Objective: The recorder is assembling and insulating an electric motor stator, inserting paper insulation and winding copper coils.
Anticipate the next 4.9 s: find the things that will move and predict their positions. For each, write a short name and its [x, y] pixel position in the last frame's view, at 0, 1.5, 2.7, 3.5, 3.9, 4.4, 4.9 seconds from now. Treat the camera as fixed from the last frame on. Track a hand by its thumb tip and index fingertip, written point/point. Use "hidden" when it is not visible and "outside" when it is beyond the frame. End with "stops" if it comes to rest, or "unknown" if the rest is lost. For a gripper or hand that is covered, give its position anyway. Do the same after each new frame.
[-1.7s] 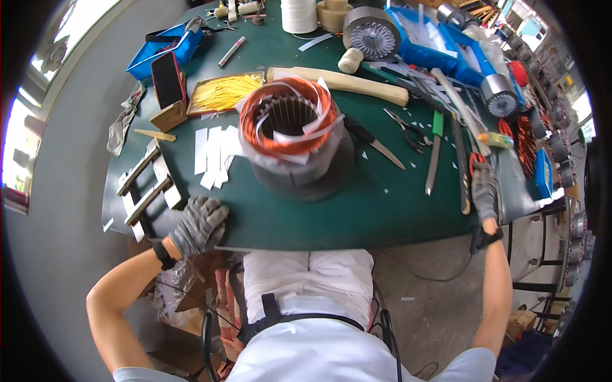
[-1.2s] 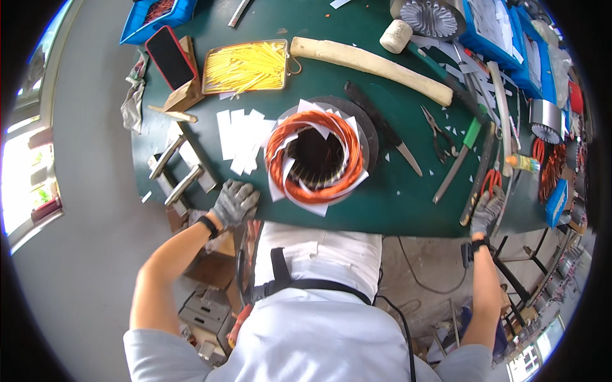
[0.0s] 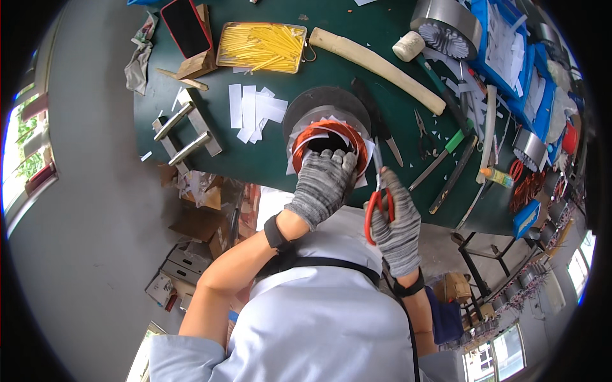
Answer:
stator with copper windings: [328, 143] [324, 140] [322, 136] [321, 140] [320, 133] stops
red-handled scissors: [380, 189] [384, 164] [381, 149] [381, 150] [383, 164] [385, 155] [382, 159]
dark round turntable base: [327, 105] [332, 122] [334, 127] [334, 127] [329, 126] stops
left hand: [353, 174]/[347, 161] [353, 187]/[350, 165] [336, 185]/[348, 171] [333, 194]/[345, 182] [329, 188]/[340, 179] [323, 185]/[339, 180] [327, 186]/[342, 173]
right hand: [372, 206]/[387, 173] [383, 186]/[386, 160] [388, 173]/[383, 146] [387, 171]/[383, 150] [386, 184]/[385, 158] [386, 175]/[382, 155] [381, 178]/[380, 159]

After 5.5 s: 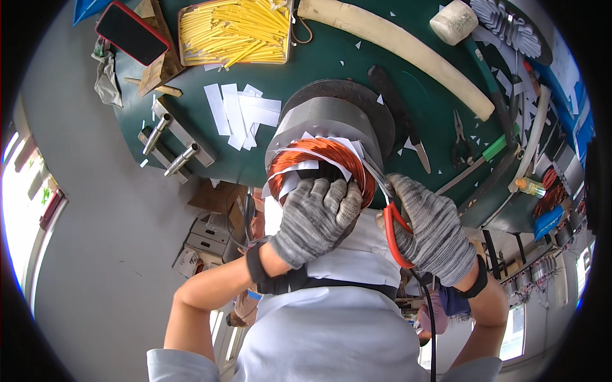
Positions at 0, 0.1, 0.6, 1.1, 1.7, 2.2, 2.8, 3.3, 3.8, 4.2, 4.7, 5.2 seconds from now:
stator with copper windings: [323, 153] [323, 152] [324, 153] [324, 152] [329, 155] [326, 156] [332, 157] [336, 153] [342, 162] [344, 149] [356, 163] [339, 151]
red-handled scissors: [389, 202] [393, 198] [390, 216] [400, 192] [418, 210] [405, 202] [414, 193] [413, 184] [387, 214] [412, 184] [423, 189] [414, 202]
left hand: [345, 213]/[355, 187] [345, 213]/[353, 188] [345, 210]/[354, 188] [339, 211]/[354, 197] [336, 210]/[346, 207] [331, 213]/[347, 209] [330, 209]/[350, 210] [337, 216]/[349, 209] [345, 166]/[344, 130] [355, 184]/[345, 143] [365, 195]/[370, 153] [363, 209]/[367, 187]
right hand: [388, 220]/[396, 179] [393, 212]/[398, 171] [386, 228]/[399, 186] [404, 211]/[401, 173] [414, 228]/[416, 192] [401, 222]/[403, 185] [412, 216]/[406, 179] [404, 214]/[408, 169] [372, 241]/[399, 197] [419, 212]/[414, 166] [419, 213]/[422, 180] [407, 225]/[418, 188]

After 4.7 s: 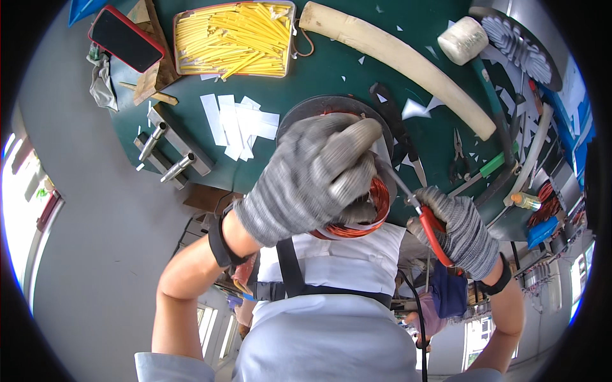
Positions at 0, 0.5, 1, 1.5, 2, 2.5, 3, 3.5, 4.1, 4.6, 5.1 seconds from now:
stator with copper windings: [352, 186] [336, 168] [334, 172] [337, 171] [340, 171] [342, 167] [343, 171] [335, 173] stops
red-handled scissors: [419, 208] [409, 222] [418, 206] [416, 213] [414, 226] [401, 222] [418, 198] [403, 196] [404, 236] [408, 229] [405, 231]
left hand: [360, 217]/[367, 179] [358, 225]/[363, 205] [356, 232]/[364, 216] [355, 227]/[366, 211] [368, 218]/[367, 199] [363, 217]/[373, 195] [347, 221]/[372, 211] [333, 227]/[354, 219] [330, 227]/[354, 220] [350, 233]/[366, 219] [356, 229]/[364, 208]
right hand: [414, 232]/[418, 199] [400, 244]/[413, 209] [411, 230]/[412, 198] [407, 230]/[414, 197] [399, 235]/[416, 202] [399, 233]/[416, 201] [424, 208]/[421, 179] [408, 202]/[407, 184] [391, 250]/[401, 226] [403, 244]/[415, 215] [394, 243]/[406, 221]

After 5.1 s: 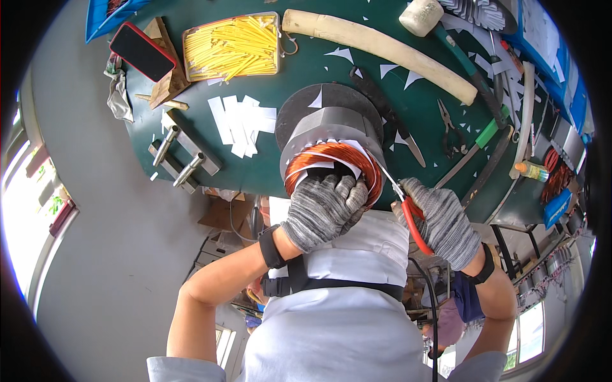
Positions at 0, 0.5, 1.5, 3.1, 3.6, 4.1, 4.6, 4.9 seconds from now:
stator with copper windings: [332, 156] [332, 156] [334, 160] [341, 167] [335, 166] [319, 157] [324, 150] [324, 153]
red-handled scissors: [404, 201] [408, 205] [393, 203] [417, 196] [402, 174] [404, 228] [365, 228] [371, 231]
dark round turntable base: [328, 101] [326, 101] [325, 106] [329, 110] [315, 108] [295, 110] [285, 116] [285, 112]
left hand: [356, 208]/[360, 184] [353, 207]/[360, 185] [349, 213]/[362, 192] [346, 217]/[356, 205] [332, 210]/[341, 203] [327, 199]/[266, 154] [352, 196]/[277, 151] [353, 203]/[280, 155]
right hand: [394, 214]/[403, 191] [391, 222]/[401, 198] [391, 222]/[399, 182] [421, 215]/[409, 176] [398, 192]/[395, 161] [395, 249]/[396, 222] [358, 246]/[371, 221] [364, 247]/[377, 223]

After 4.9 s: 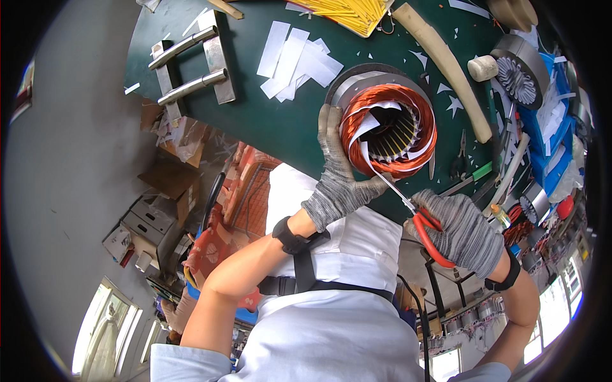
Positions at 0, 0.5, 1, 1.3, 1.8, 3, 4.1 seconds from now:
stator with copper windings: [385, 126] [390, 125] [395, 125] [397, 126] [400, 130] [399, 134] [401, 140]
red-handled scissors: [416, 212] [433, 185] [420, 214] [411, 173] [430, 215] [438, 213] [421, 190]
dark round turntable base: [368, 73] [386, 72] [379, 72] [378, 72] [371, 77] [391, 79] [373, 83]
left hand: [390, 185]/[334, 109] [381, 186]/[342, 92] [394, 187]/[343, 102] [397, 190]/[344, 106] [404, 191]/[353, 110] [381, 190]/[357, 97] [399, 204]/[352, 116]
right hand: [410, 225]/[419, 207] [428, 200]/[419, 195] [416, 227]/[423, 206] [417, 169]/[401, 189] [421, 236]/[430, 207] [429, 224]/[431, 209] [430, 187]/[414, 207]

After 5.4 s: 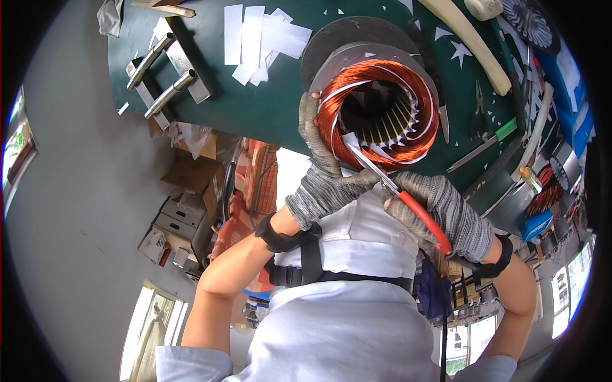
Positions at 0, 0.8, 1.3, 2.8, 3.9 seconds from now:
stator with copper windings: [378, 109] [374, 106] [370, 102] [367, 87] [367, 87]
red-handled scissors: [397, 191] [391, 179] [415, 201] [482, 105] [482, 105]
dark round turntable base: [356, 38] [356, 33] [359, 23] [368, 27] [368, 27]
left hand: [385, 185]/[313, 104] [373, 175]/[320, 114] [384, 181]/[302, 87] [234, 240]/[238, 235] [232, 114]/[258, 98]
right hand: [387, 203]/[390, 204] [394, 185]/[382, 205] [405, 227]/[418, 199] [499, 180]/[509, 160] [297, 263]/[293, 261]

